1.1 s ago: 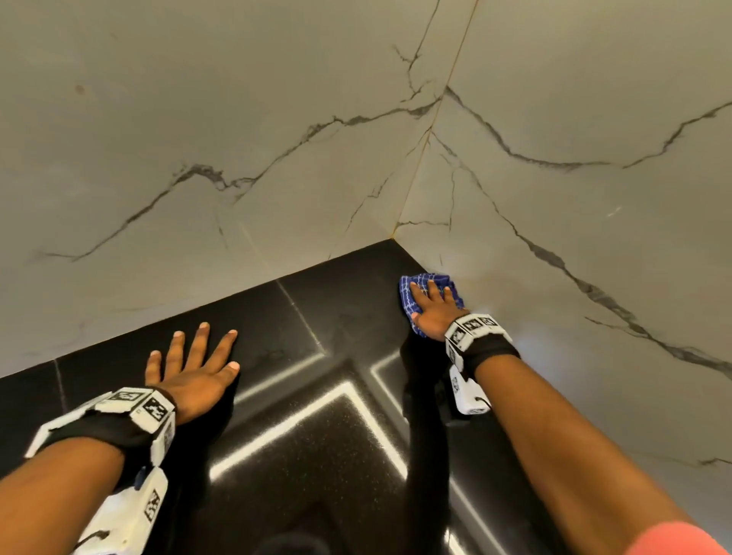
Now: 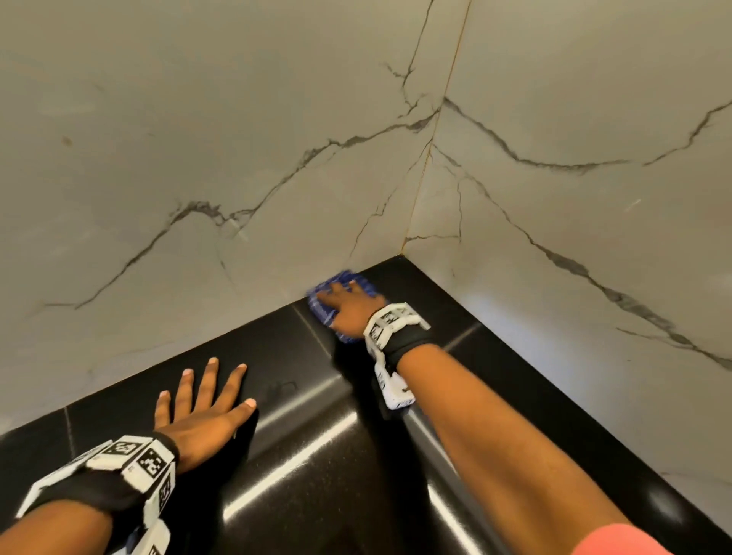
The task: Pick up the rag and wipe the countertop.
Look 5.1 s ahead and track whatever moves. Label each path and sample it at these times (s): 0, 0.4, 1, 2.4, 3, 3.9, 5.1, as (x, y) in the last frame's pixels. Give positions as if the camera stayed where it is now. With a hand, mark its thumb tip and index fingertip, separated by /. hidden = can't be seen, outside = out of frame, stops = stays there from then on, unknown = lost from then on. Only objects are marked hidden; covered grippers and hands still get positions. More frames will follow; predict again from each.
blue checked rag: (341, 300) (407, 281) (322, 368) (69, 501) (39, 523) outside hidden
left hand: (253, 396)/(245, 363) (252, 396)/(247, 362) (149, 443)/(152, 406) outside outside outside unknown
right hand: (319, 317)/(313, 296) (400, 298)/(396, 269) (333, 395)/(308, 357) outside/(32, 516) outside outside unknown

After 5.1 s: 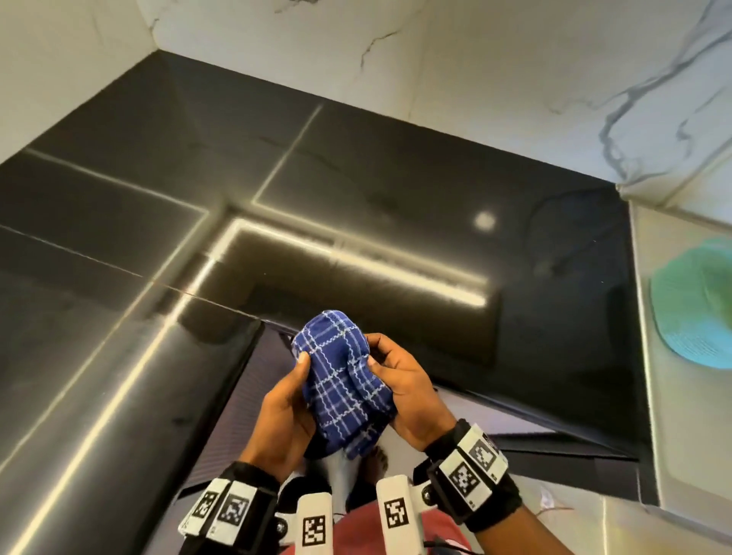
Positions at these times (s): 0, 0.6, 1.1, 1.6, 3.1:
blue checked rag: (341, 382) (411, 491) outside outside outside
left hand: (307, 356)/(337, 350) (406, 504)/(395, 425) outside (717, 554)/(655, 498) (726, 291)/(714, 272)
right hand: (361, 353)/(348, 346) (438, 500)/(433, 460) outside outside outside

